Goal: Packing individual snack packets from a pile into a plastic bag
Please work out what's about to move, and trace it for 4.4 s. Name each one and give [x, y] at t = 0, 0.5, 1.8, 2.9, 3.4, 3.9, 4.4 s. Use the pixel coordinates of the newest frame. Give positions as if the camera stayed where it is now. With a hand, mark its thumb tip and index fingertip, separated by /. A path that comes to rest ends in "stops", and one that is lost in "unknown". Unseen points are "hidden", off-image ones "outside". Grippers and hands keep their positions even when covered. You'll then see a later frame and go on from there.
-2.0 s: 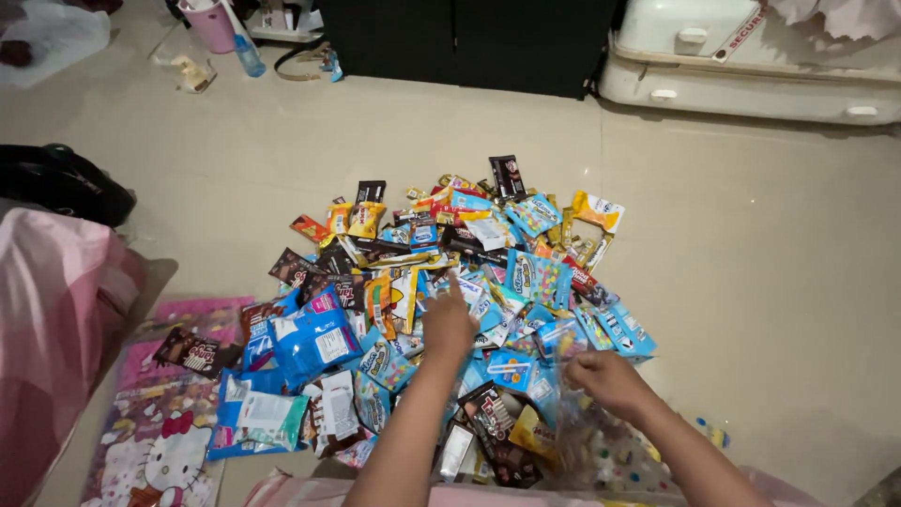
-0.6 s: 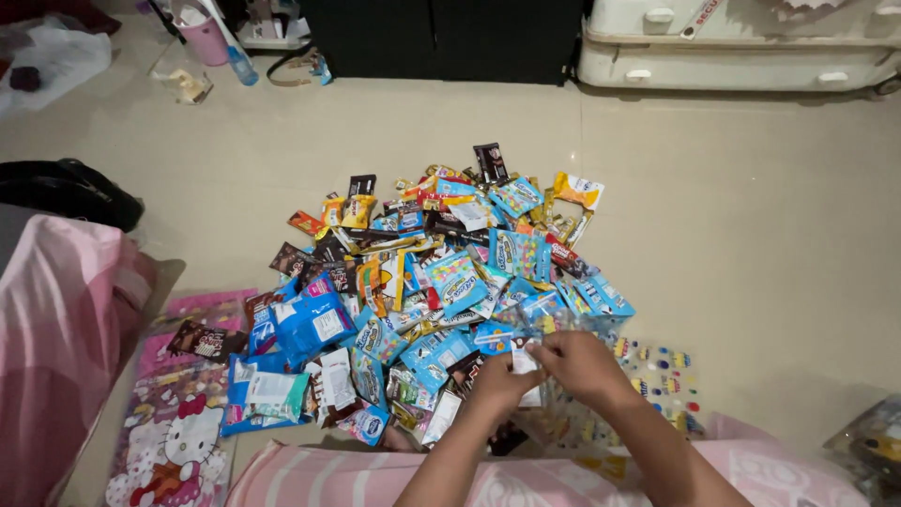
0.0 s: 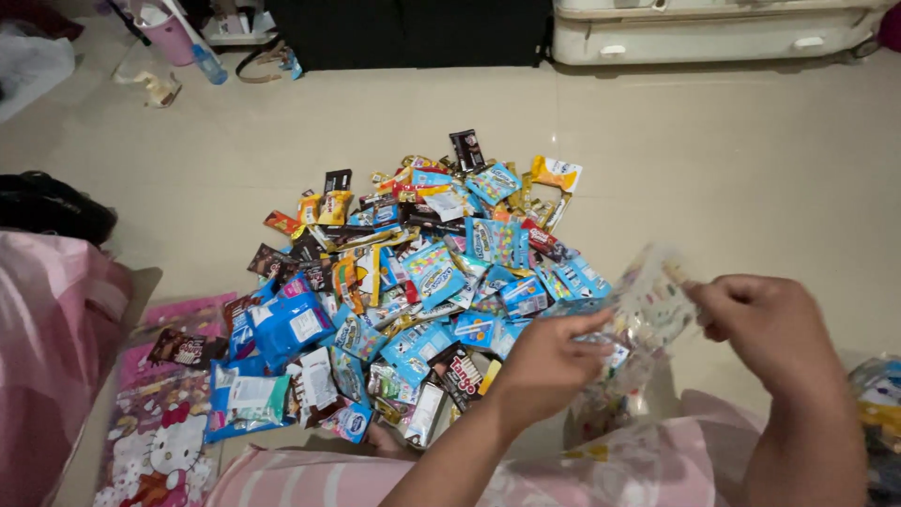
clear printed plastic bag: [636, 327] [761, 302] [719, 283] [645, 345] [639, 345] [642, 348] [651, 355]
left hand: [595, 361]/[612, 314] [688, 357]/[729, 294] [610, 381]/[616, 386] [616, 440]/[603, 397] [600, 341]/[572, 295] [601, 367]/[589, 332] [630, 407]/[651, 397]
right hand: [686, 289]/[704, 329] [847, 253]/[848, 305] [838, 234]/[796, 241] [655, 266]/[647, 262] [683, 252]/[695, 200] [760, 247]/[779, 200] [702, 340]/[682, 329]

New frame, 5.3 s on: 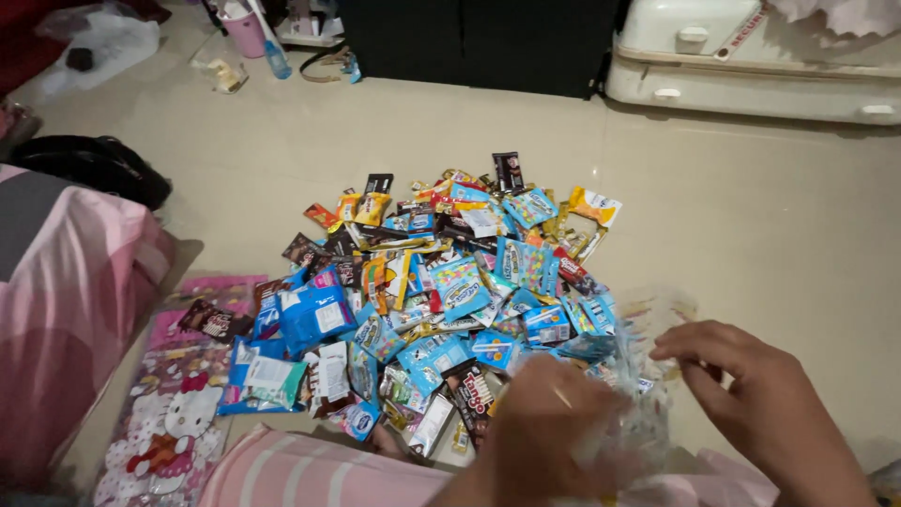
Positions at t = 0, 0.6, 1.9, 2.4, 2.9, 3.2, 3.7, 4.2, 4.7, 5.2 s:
clear printed plastic bag: [636, 380] [644, 379] [688, 379] [674, 356] [675, 356] [677, 354] [676, 394] [715, 391] [673, 357] [650, 348]
light blue candy packet: [459, 286] [461, 282] [664, 380] hidden hidden hidden hidden hidden hidden hidden
yellow snack packet: [520, 405] [520, 405] [520, 405] [520, 405] [492, 410] [549, 331] [754, 344] [772, 316] hidden hidden
left hand: [625, 442]/[605, 403] [464, 314]/[470, 283] [675, 486]/[671, 428] [549, 359]/[558, 357] [504, 431]/[534, 412] [566, 357]/[539, 315] [722, 303]/[669, 328] [764, 317]/[711, 321] [506, 253]/[501, 250] [490, 305]/[468, 280]
right hand: [690, 364]/[657, 357] [711, 386]/[668, 376] [743, 384]/[727, 326] [759, 342]/[745, 314] [770, 364]/[722, 320] [772, 368]/[730, 322] [777, 376]/[736, 322] [774, 378]/[784, 289] [766, 365]/[770, 289] [740, 354]/[734, 294]

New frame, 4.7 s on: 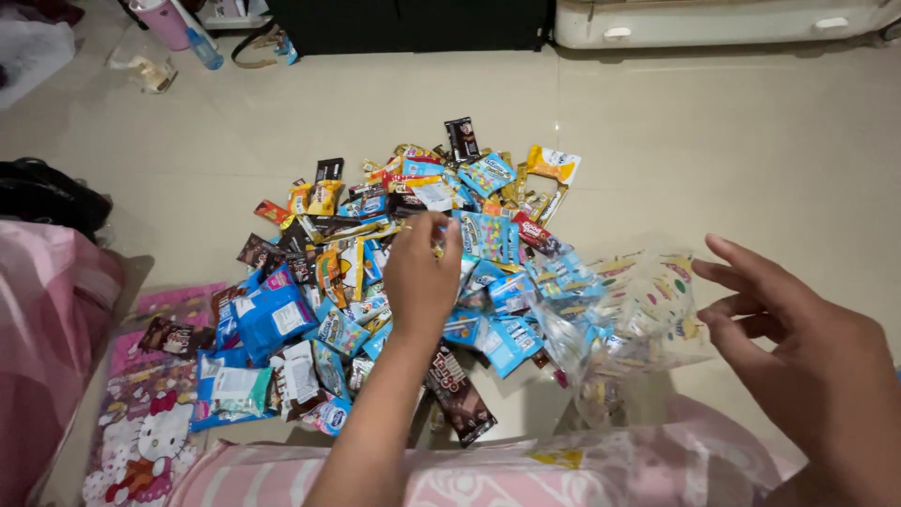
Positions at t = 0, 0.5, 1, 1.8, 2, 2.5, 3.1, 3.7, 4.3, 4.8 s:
clear printed plastic bag: [626, 321] [605, 314] [614, 312] [636, 352] [652, 338] [646, 314] [568, 357] [556, 346] [565, 365] [554, 334]
teal and white snack packet: [446, 282] [446, 282] [442, 297] [709, 285] [690, 333] hidden hidden hidden hidden hidden
red snack packet: [410, 285] [410, 285] [410, 285] [410, 285] [410, 285] [410, 285] [410, 285] [410, 285] [410, 285] [404, 258]
left hand: [452, 232]/[448, 229] [461, 282]/[435, 259] [440, 310]/[436, 285] [650, 299]/[624, 275] [635, 350]/[613, 311] [616, 379]/[622, 350] [532, 329]/[533, 324] [407, 333]/[418, 322] [538, 284]/[554, 278] [424, 281]/[428, 257]
right hand: [718, 318]/[716, 239] [692, 309]/[683, 247] [690, 314]/[656, 287] [705, 315]/[679, 268] [710, 313]/[690, 263] [728, 312]/[689, 275] [640, 337]/[660, 335] [631, 348]/[643, 341] [638, 352]/[645, 342] [638, 344]/[639, 336]

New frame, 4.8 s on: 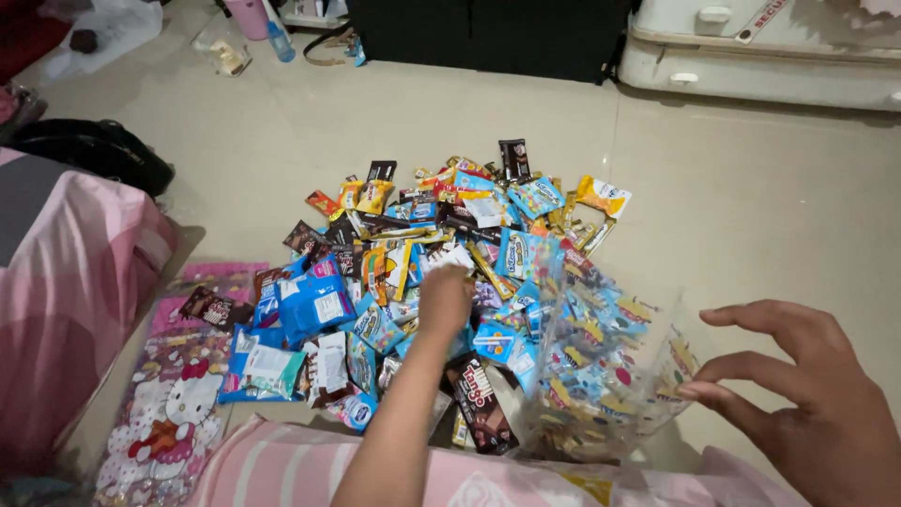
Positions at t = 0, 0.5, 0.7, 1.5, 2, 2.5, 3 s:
clear printed plastic bag: [602, 363] [608, 361] [607, 371] [614, 389] [613, 412] [640, 404] [623, 397]
red snack packet: [455, 267] [459, 229] [461, 208] [581, 275] [698, 336] hidden hidden
left hand: [461, 291]/[468, 269] [452, 302]/[457, 296] [481, 234]/[470, 221] [589, 300]/[605, 258] [656, 359]/[638, 319] [649, 442]/[586, 392] [571, 411]/[581, 389]
right hand: [692, 388]/[694, 379] [686, 410]/[693, 406] [686, 401]/[691, 400] [678, 416]/[687, 406] [681, 421]/[674, 405] [728, 412]/[723, 400] [696, 422]/[668, 317]

